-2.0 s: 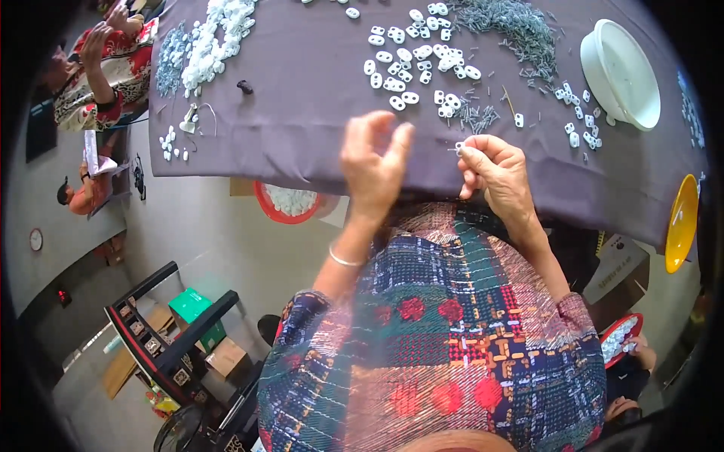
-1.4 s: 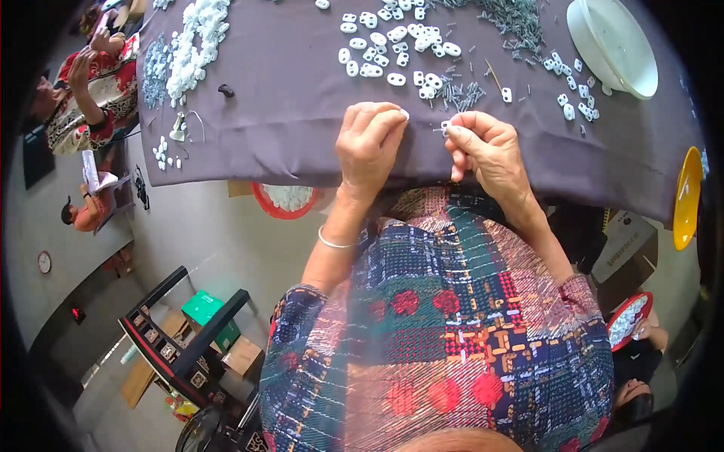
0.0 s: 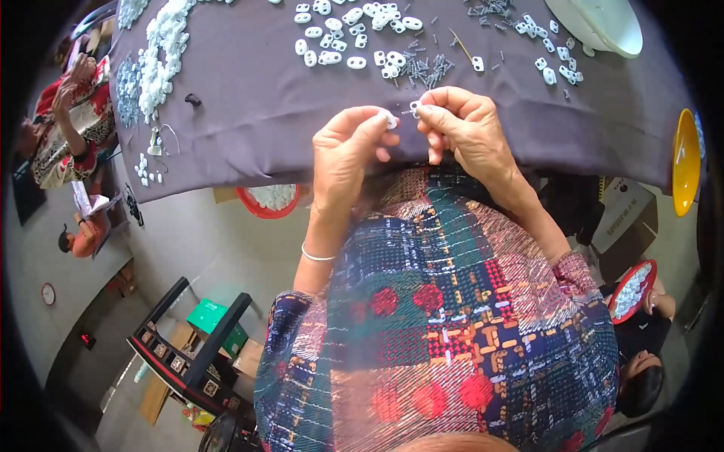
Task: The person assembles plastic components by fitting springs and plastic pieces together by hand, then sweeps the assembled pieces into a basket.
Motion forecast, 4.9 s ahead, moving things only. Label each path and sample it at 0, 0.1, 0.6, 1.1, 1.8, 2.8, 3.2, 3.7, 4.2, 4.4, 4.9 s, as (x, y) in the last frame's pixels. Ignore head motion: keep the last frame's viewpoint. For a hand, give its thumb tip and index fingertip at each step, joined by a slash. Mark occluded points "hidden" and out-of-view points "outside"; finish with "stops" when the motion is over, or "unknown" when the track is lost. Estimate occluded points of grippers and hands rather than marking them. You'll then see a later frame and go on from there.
small white plastic insert with spring: (415, 110) (415, 109) (411, 117) (407, 119) (408, 123) (427, 112) (414, 125) (413, 128) (409, 130) stops
white oval two-hole plastic housing: (390, 119) (389, 120) (374, 133) (397, 126) (402, 126) (377, 128) (388, 133) (395, 136) stops
left hand: (376, 117)/(384, 113) (375, 119)/(382, 114) (364, 126)/(370, 115) (394, 129)/(400, 126) (399, 127)/(401, 125) (363, 131)/(364, 112) (372, 132)/(378, 120) (376, 134)/(386, 123) (379, 136)/(384, 124) (380, 137)/(383, 127) (382, 141)/(385, 130)
right hand: (422, 106)/(416, 108) (423, 106)/(416, 108) (419, 114)/(413, 116) (416, 116)/(410, 120) (413, 121)/(409, 123) (429, 110)/(426, 109) (421, 122)/(417, 126) (419, 126)/(415, 129) (416, 127)/(413, 131) (415, 127)/(413, 132) (414, 134)/(413, 137)

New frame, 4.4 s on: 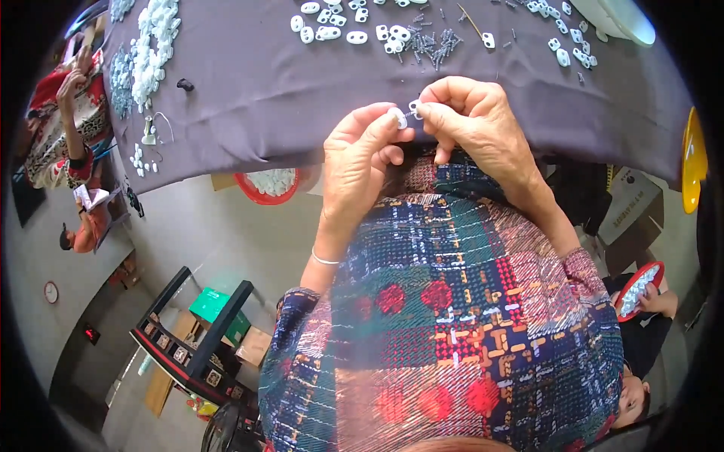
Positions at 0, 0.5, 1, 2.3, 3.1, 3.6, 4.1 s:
small white plastic insert with spring: (415, 108) (417, 114) (415, 116) (410, 118) (400, 104) (407, 106) (407, 113)
left hand: (384, 116)/(387, 106) (385, 121)/(390, 109) (389, 124)/(391, 114) (394, 115)/(393, 108) (375, 105)/(380, 99) (386, 109)/(389, 101) (387, 111)/(392, 107)
right hand: (422, 105)/(420, 111) (421, 113)/(420, 117) (420, 114)/(418, 118) (413, 107)/(409, 114) (406, 123)/(408, 94) (409, 119)/(418, 104) (409, 126)/(418, 109)

